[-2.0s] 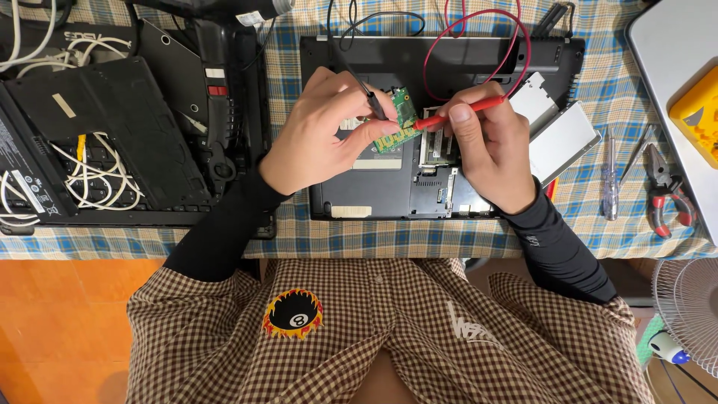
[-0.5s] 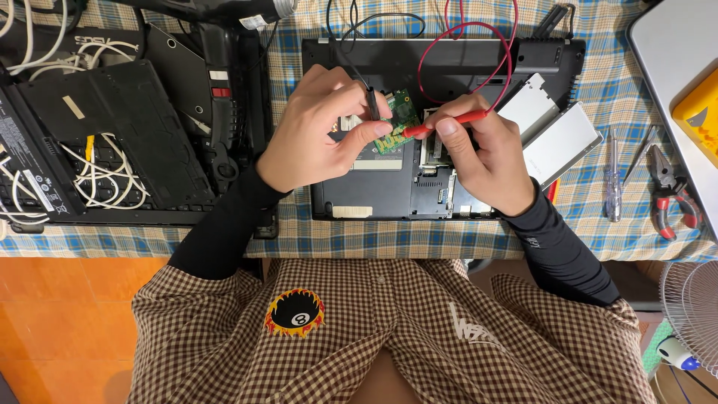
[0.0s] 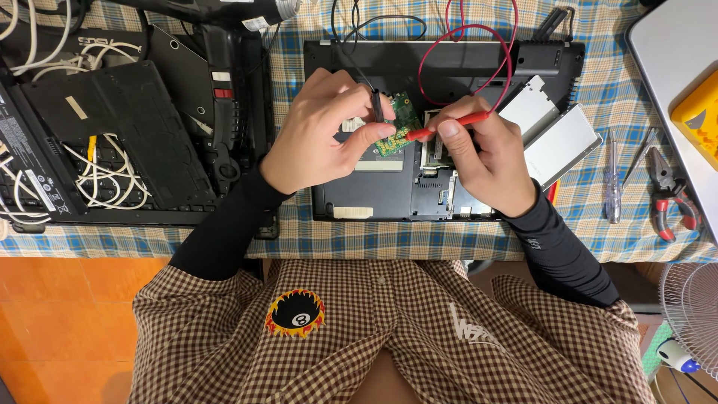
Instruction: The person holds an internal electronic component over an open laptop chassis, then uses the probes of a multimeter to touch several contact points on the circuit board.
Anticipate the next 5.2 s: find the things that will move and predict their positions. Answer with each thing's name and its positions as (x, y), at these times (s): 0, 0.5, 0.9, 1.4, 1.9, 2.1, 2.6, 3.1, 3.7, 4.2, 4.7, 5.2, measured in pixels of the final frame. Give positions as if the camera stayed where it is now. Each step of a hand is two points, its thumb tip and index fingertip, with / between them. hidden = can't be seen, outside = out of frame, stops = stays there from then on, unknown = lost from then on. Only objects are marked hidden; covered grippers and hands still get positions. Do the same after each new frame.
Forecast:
small green circuit board: (399, 125) (397, 124) (397, 119) (389, 111) stops
red multimeter probe: (448, 126) (469, 117) (469, 124) (490, 122) (487, 116) (492, 117) (496, 115) (494, 113) (492, 107) (503, 98) (435, 137) (460, 116)
black multimeter probe: (378, 107) (370, 100) (426, 99) (510, 97) (495, 96) (497, 99) (502, 94) (500, 93) (500, 88) (501, 85) (425, 131) (392, 98)
left hand: (394, 130)/(384, 122) (388, 123)/(378, 112) (417, 127)/(435, 64) (460, 317)/(521, 353) outside outside outside outside outside (425, 303)/(414, 292) (430, 163)/(435, 146) (387, 101)/(406, 83)
right hand: (446, 123)/(440, 124) (472, 112)/(468, 115) (463, 130)/(453, 108) (495, 111)/(470, 104) (496, 106)/(465, 96) (497, 106)/(466, 99) (500, 103)/(469, 101) (498, 102)/(469, 92) (495, 100)/(471, 89) (490, 107)/(465, 96) (422, 155)/(419, 141) (467, 114)/(443, 103)

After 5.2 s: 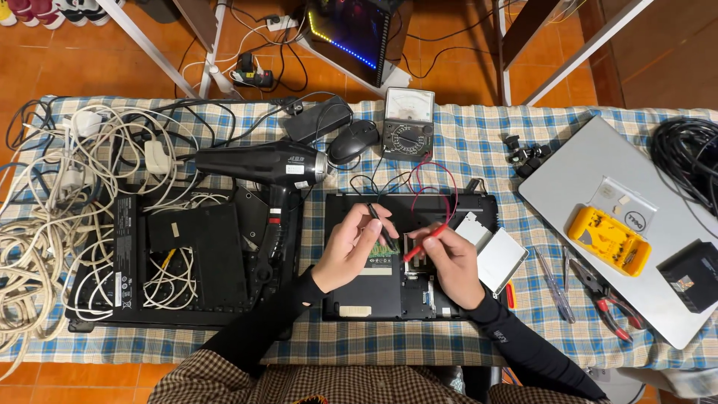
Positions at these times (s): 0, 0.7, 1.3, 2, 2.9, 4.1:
red multimeter probe: (425, 242) (439, 228) (436, 231) hidden (433, 233) hidden
black multimeter probe: (380, 224) (361, 206) (369, 216) (363, 206) (364, 208) (363, 217)
left hand: (378, 224)/(387, 218) (360, 209)/(370, 191) (373, 222)/(379, 214) (371, 219)/(379, 196) (373, 220)/(380, 199) (368, 220)/(374, 214)
right hand: (428, 240)/(414, 237) (457, 227)/(437, 228) (434, 235)/(424, 229) unknown

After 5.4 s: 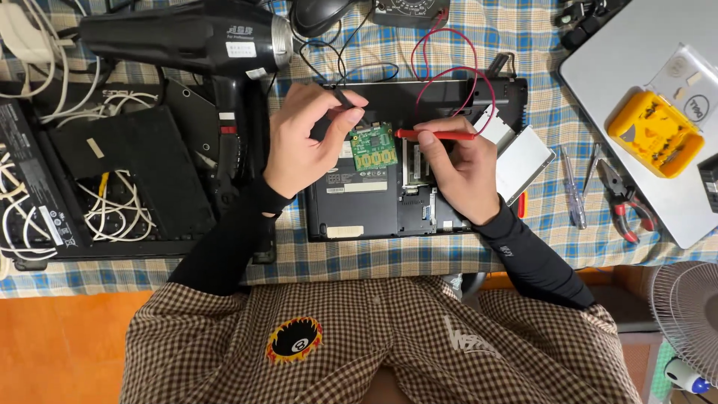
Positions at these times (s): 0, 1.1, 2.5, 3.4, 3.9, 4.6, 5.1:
red multimeter probe: (434, 135) (425, 147) stops
right hand: (425, 137)/(419, 130) (414, 149)/(411, 138) stops

